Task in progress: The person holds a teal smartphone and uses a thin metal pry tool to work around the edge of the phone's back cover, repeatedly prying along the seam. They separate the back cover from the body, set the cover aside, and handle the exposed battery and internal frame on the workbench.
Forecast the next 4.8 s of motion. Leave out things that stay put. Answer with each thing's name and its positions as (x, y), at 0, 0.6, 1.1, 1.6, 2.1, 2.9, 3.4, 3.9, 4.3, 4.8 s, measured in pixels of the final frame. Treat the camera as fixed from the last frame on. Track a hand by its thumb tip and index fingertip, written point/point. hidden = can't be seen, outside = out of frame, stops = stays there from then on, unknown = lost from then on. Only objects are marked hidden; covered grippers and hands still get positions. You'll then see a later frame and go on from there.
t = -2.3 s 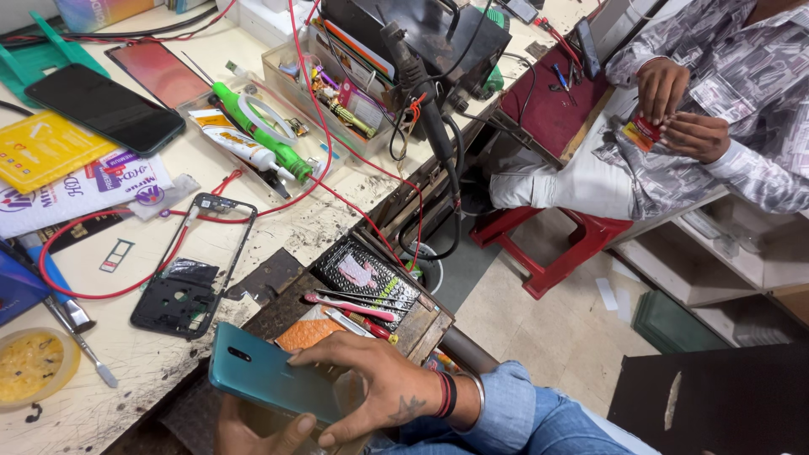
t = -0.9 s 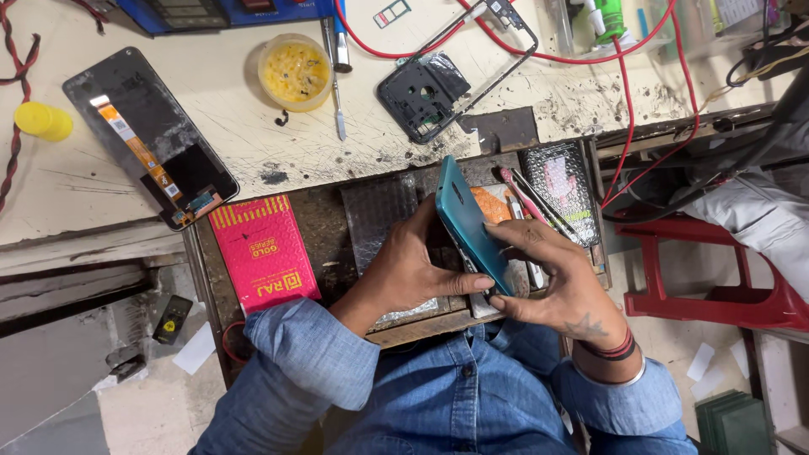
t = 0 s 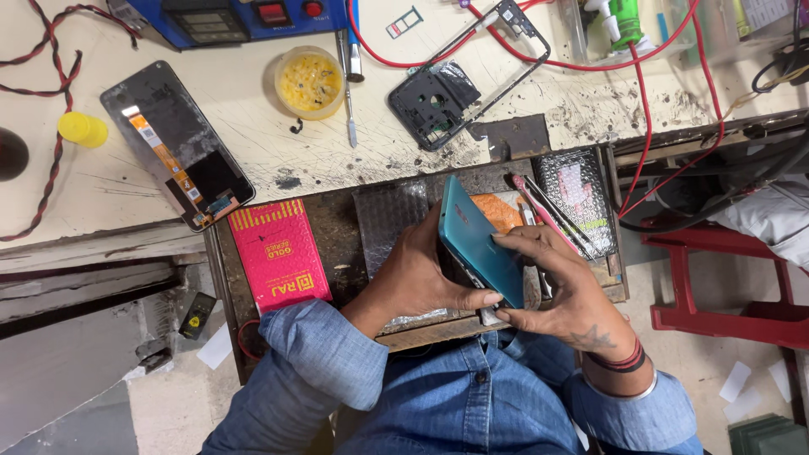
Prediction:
teal smartphone: (480, 244) (478, 253) (483, 253) (479, 238) (475, 230) (466, 226) (474, 235) (479, 235) (484, 235) (486, 233)
thin metal pry tool: (348, 96) (348, 96) (348, 96) (348, 96) (339, 94) (557, 245) (566, 296) (682, 395) (671, 364) (588, 376)
left hand: (495, 301)/(477, 218) (500, 312)/(481, 224) (489, 281)/(462, 205) (487, 261)/(447, 193) (487, 266)/(443, 198) (487, 255)/(442, 202) (488, 264)/(448, 203) (493, 258)/(454, 196) stops
right hand: (501, 318)/(499, 242) (500, 310)/(507, 234) (539, 211)/(535, 187) (388, 160)/(353, 142) (372, 167)/(356, 154) (643, 220)/(657, 215) (514, 281)/(513, 267) (557, 288)/(565, 286) (557, 270)/(565, 271) (538, 265)/(546, 268)

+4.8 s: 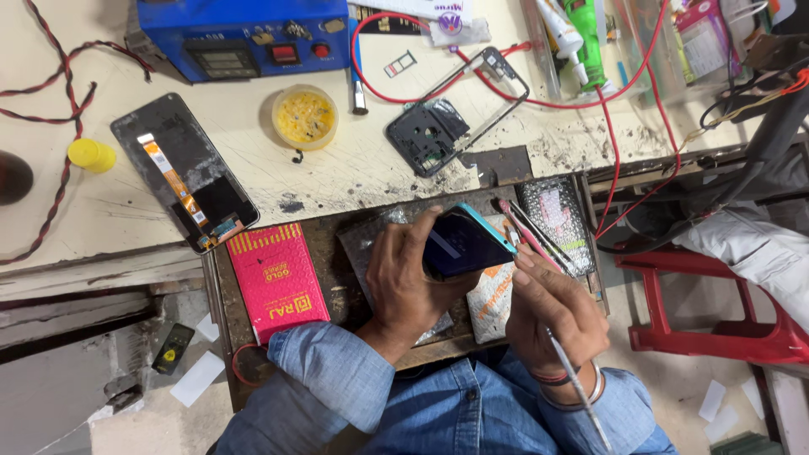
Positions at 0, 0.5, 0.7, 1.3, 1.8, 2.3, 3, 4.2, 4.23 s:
teal smartphone: (468, 241) (462, 241) (457, 241) (437, 229) (431, 220) (425, 219) (432, 223) (414, 230) (409, 229)
thin metal pry tool: (564, 359) (612, 343) (600, 340) (505, 335) (481, 313) (473, 315) (519, 289) (507, 343) (502, 343)
left hand: (478, 266)/(435, 206) (481, 269)/(435, 206) (484, 267)/(433, 208) (474, 264)/(408, 205) (464, 249)/(407, 204) (465, 243)/(408, 206) (477, 256)/(413, 206) (454, 259)/(401, 213) (450, 256)/(399, 213)
right hand: (516, 267)/(523, 269) (528, 273)/(538, 270) (517, 276)/(529, 272) (470, 250)/(471, 247) (454, 226)/(454, 221) (451, 226)/(448, 214) (459, 222)/(460, 213) (455, 265)/(453, 247) (451, 267)/(450, 248)

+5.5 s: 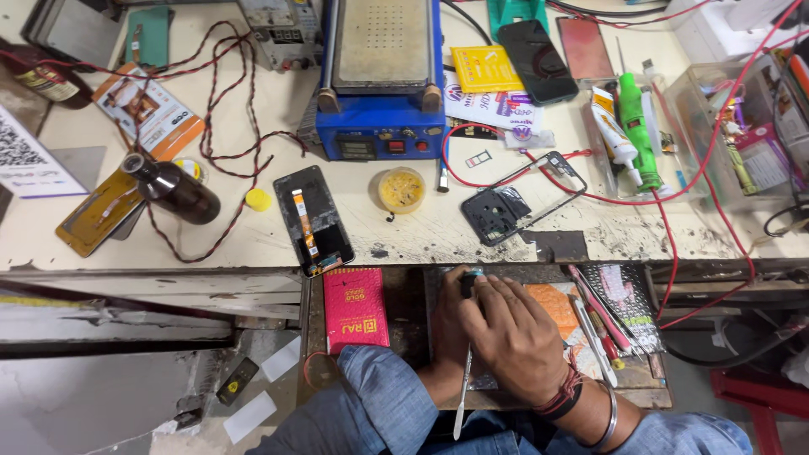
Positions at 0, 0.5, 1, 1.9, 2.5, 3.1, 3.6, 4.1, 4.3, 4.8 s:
teal smartphone: (470, 283) (479, 297) (476, 293) (479, 304) (480, 295) (480, 285) (492, 301) (506, 315) (513, 320) (503, 311)
thin metal pry tool: (465, 377) (507, 396) (493, 389) (539, 337) (500, 391) (478, 371) (557, 301) (596, 325) (600, 302) (516, 390)
left hand: (489, 297)/(470, 273) (501, 312)/(471, 276) (498, 307)/(468, 273) (520, 325)/(472, 273) (495, 304)/(475, 277) (490, 296)/(474, 270) (529, 327)/(482, 273) (535, 327)/(491, 282) (534, 327)/(494, 284) (518, 319)/(488, 288)
right hand: (479, 313)/(473, 294) (492, 329)/(483, 305) (484, 319)/(474, 294) (501, 317)/(488, 295) (490, 320)/(475, 295) (484, 318)/(472, 282) (501, 295)/(498, 287) (526, 304)/(520, 297) (531, 295)/(526, 290) (504, 348)/(486, 322)

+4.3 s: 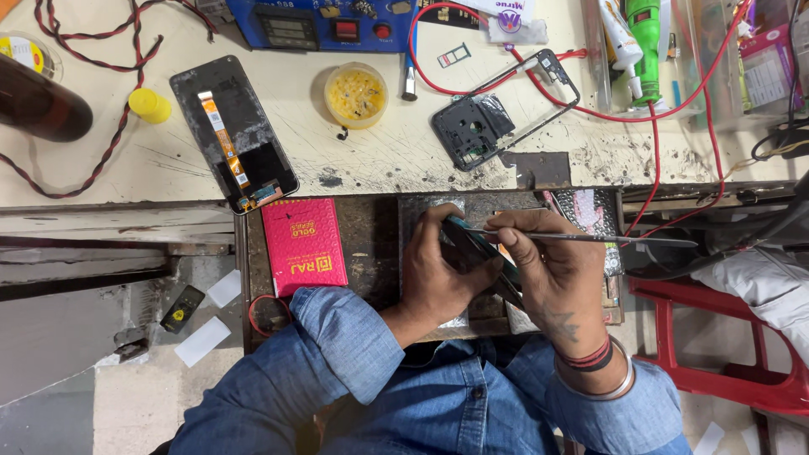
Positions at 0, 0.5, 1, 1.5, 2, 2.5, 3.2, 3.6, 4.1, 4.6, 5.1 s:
teal smartphone: (478, 253) (468, 243) (477, 249) (478, 248) (473, 244) (453, 238) (449, 238) (455, 242) (461, 245) (446, 237) (448, 237)
thin metal pry tool: (579, 238) (483, 334) (498, 340) (473, 331) (472, 329) (511, 317) (529, 280) (553, 277) (553, 271) (533, 291) (512, 314)
left hand: (500, 260)/(459, 213) (484, 251)/(453, 219) (484, 250)/(451, 217) (471, 242)/(447, 217) (467, 241)/(443, 216) (483, 250)/(442, 215) (492, 258)/(443, 214) (494, 259)/(446, 214) (490, 255)/(444, 218) (487, 251)/(442, 220) (475, 249)/(444, 217)
right hand: (504, 230)/(497, 223) (470, 288)/(454, 264) (478, 284)/(466, 264) (463, 282)/(450, 259) (457, 278)/(447, 251) (474, 265)/(460, 245) (481, 253)/(472, 237) (484, 252)/(474, 237) (480, 252)/(471, 236) (482, 264)/(465, 243) (476, 268)/(462, 255)

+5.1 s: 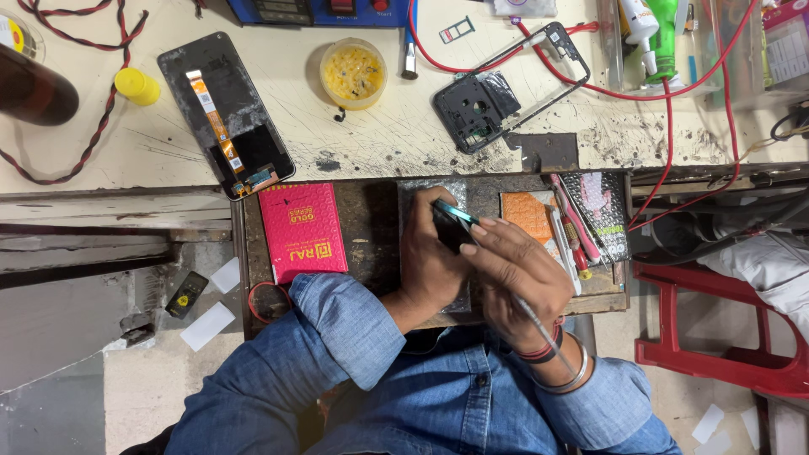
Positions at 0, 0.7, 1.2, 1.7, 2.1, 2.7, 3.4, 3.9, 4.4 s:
teal smartphone: (454, 224) (450, 220) (449, 219) (449, 220) (479, 231) (492, 236) (492, 230) (500, 243) (495, 255)
thin metal pry tool: (521, 303) (530, 267) (532, 253) (525, 259) (511, 343) (496, 356) (568, 254) (555, 240) (555, 240)
left hand: (482, 236)/(450, 203) (493, 239)/(449, 203) (493, 237)/(450, 205) (492, 234)/(449, 202) (491, 238)/(447, 179) (499, 261)/(452, 184) (493, 260)/(448, 175) (487, 271)/(481, 175) (478, 285)/(488, 191)
right hand: (483, 256)/(469, 242) (481, 238)/(473, 227) (480, 233)/(474, 221) (479, 236)/(472, 223) (480, 276)/(467, 257) (479, 302)/(464, 292) (583, 289)/(596, 273) (547, 271)/(558, 247) (496, 327)/(520, 232)

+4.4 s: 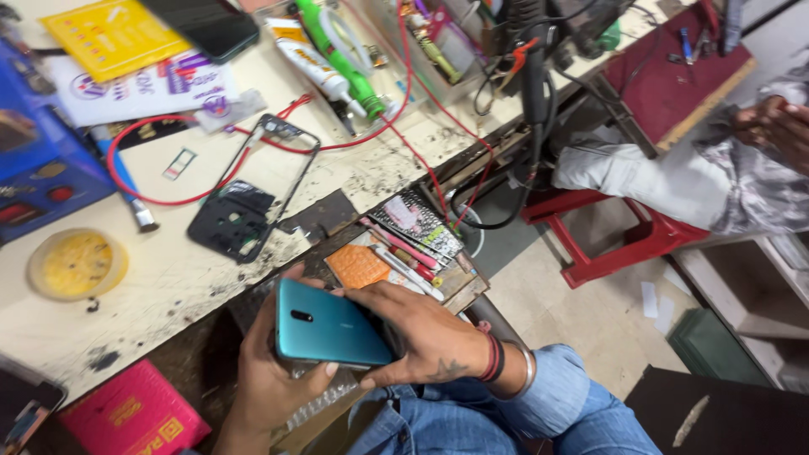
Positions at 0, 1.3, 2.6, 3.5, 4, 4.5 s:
teal smartphone: (334, 325) (328, 324) (325, 317) (301, 301) (340, 310) (351, 313)
left hand: (334, 362)/(296, 272) (330, 349)/(292, 268) (298, 289)/(300, 269) (287, 351)/(296, 269) (351, 360)/(340, 275) (367, 360)/(349, 279)
right hand: (369, 390)/(346, 290) (370, 376)/(345, 297) (368, 367)/(346, 285) (365, 334)/(364, 273) (374, 330)/(356, 325) (382, 330)/(370, 324)

